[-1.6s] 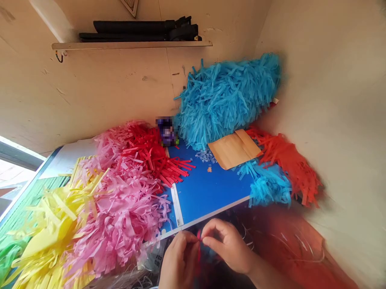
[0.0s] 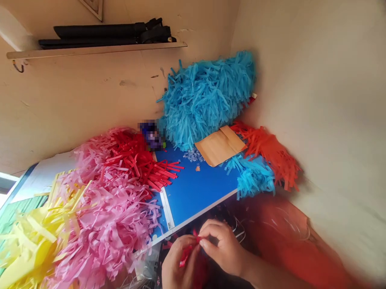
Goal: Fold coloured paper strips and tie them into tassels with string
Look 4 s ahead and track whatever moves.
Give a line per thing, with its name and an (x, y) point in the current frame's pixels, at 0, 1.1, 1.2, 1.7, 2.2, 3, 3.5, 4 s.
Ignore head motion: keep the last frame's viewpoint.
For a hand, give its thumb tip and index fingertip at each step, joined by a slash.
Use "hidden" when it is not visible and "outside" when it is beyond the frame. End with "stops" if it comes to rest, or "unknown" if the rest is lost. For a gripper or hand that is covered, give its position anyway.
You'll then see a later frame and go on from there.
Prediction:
red paper tassel: (192, 257) (183, 261) (198, 251) (202, 259) (202, 260) (211, 263) (204, 279) (198, 282)
white string: (237, 230) (234, 233) (268, 225) (256, 227) (248, 233) (232, 213) (201, 241) (197, 246)
left hand: (197, 245)/(198, 245) (227, 255)/(228, 260) (243, 249)/(241, 258) (200, 229)/(196, 234) (200, 235)/(196, 236) (200, 241)/(199, 251) (191, 249)/(189, 245) (193, 252)/(191, 252)
right hand: (201, 239)/(198, 244) (234, 243)/(235, 245) (237, 239)/(237, 243) (325, 228)/(323, 230) unknown

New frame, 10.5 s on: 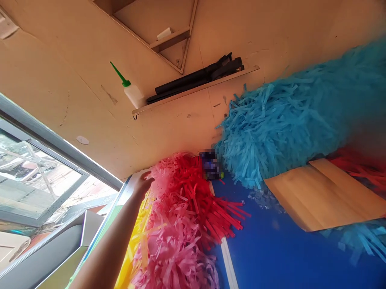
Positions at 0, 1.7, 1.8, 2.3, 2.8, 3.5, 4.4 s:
left hand: (154, 173)/(151, 172) outside outside outside outside outside outside

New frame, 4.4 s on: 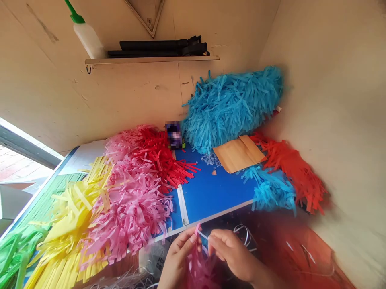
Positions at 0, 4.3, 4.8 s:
white string: (204, 236) (160, 286) (160, 286)
pink paper tassel: (201, 267) (204, 259) (204, 259)
yellow fringed paper sheet: (65, 223) (65, 223) (76, 204)
left hand: (198, 235)/(200, 230) (58, 218)/(56, 215) (92, 212)/(88, 210)

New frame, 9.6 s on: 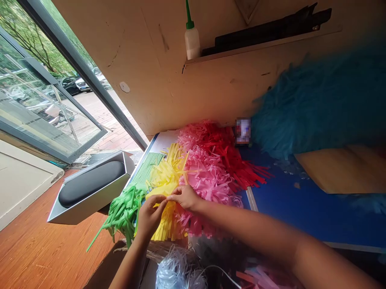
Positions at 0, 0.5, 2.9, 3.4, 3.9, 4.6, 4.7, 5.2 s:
yellow fringed paper sheet: (163, 189) (165, 186) hidden (248, 184) (285, 193) (282, 207) (285, 209) (284, 205)
right hand: (165, 198)/(171, 198) (170, 195)/(172, 196) (241, 123)/(239, 116) (271, 209)/(246, 197) unknown

